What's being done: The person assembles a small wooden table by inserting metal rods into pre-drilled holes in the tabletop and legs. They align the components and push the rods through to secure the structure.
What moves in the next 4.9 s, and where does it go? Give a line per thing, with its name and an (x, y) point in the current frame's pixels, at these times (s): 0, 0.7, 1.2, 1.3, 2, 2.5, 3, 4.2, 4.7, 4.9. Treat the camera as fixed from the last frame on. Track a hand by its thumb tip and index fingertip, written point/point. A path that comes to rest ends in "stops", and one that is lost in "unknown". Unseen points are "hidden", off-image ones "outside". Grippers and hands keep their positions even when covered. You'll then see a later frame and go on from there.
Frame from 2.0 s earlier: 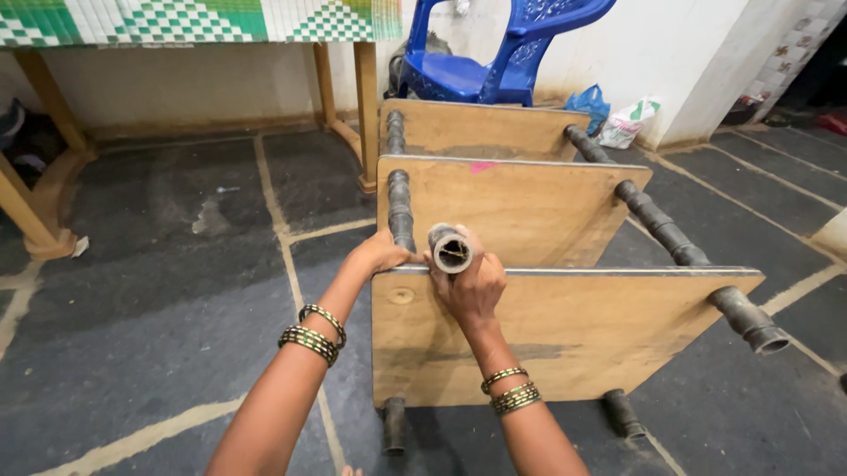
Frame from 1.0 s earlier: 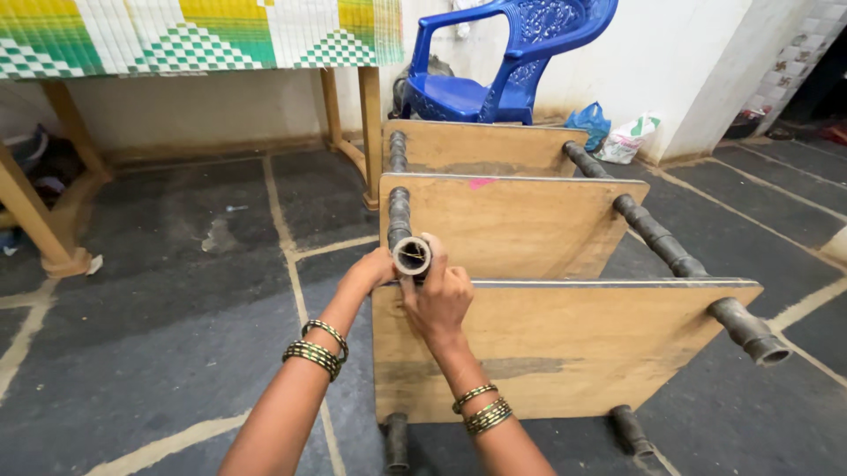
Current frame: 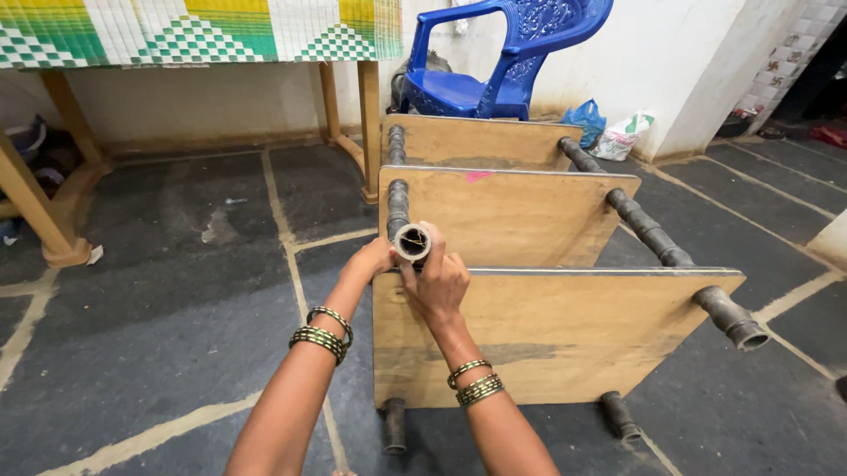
three-tier wooden table: (507, 249) (507, 256) (506, 256) (504, 256) (493, 253) (491, 252) (484, 247) stops
short hollow grey table leg: (413, 242) (414, 250) (418, 255) (417, 256) (422, 267) (421, 272) stops
left hand: (405, 254)/(404, 250) (404, 254)/(401, 256) (403, 257)/(403, 261) (402, 259)/(402, 264) (398, 276)/(397, 284) (393, 264)/(383, 265) (392, 260)/(394, 247) (389, 271)/(394, 252) stops
right hand: (393, 251)/(428, 222) (391, 258)/(430, 238) (393, 265)/(432, 243) (393, 267)/(432, 247) (398, 277)/(435, 249) (396, 281)/(432, 249) (394, 285)/(429, 253) stops

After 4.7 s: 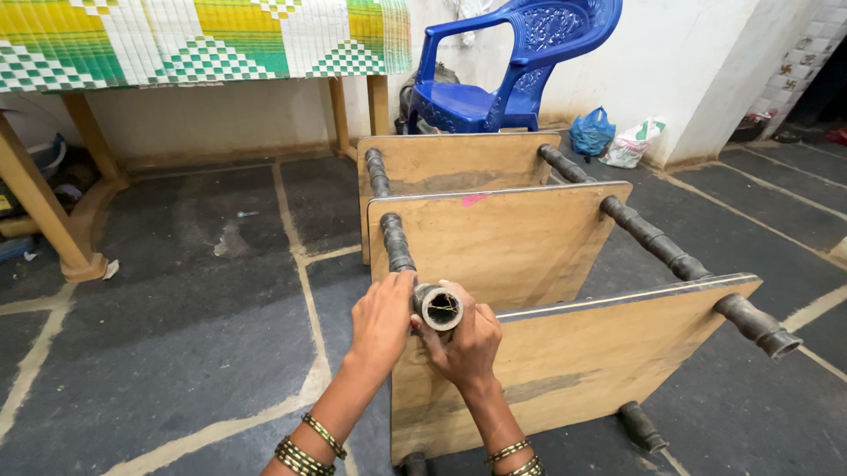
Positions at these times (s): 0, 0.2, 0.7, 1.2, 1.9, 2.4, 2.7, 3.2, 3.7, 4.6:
three-tier wooden table: (503, 272) (503, 272) (505, 273) (500, 259) (487, 253) (495, 253) (496, 257) (496, 261) (494, 259) (490, 258)
short hollow grey table leg: (438, 305) (438, 307) (439, 303) (444, 295) (448, 303) (447, 304) (454, 318) (457, 324) (464, 326) (454, 335)
left hand: (405, 297)/(410, 279) (404, 299)/(409, 280) (409, 291)/(413, 280) (415, 283)/(420, 271) (412, 246)/(420, 241) (403, 198)/(384, 195) (404, 195)/(381, 193) (405, 198)/(382, 196) (400, 200)/(375, 200) (427, 218)/(425, 203)
right hand: (412, 316)/(447, 281) (412, 315)/(447, 281) (414, 313)/(451, 282) (419, 307)/(457, 276) (419, 309)/(461, 284) (424, 313)/(464, 282) (425, 322)/(472, 295) (427, 327)/(474, 301) (434, 330)/(480, 303) (426, 346)/(469, 311)

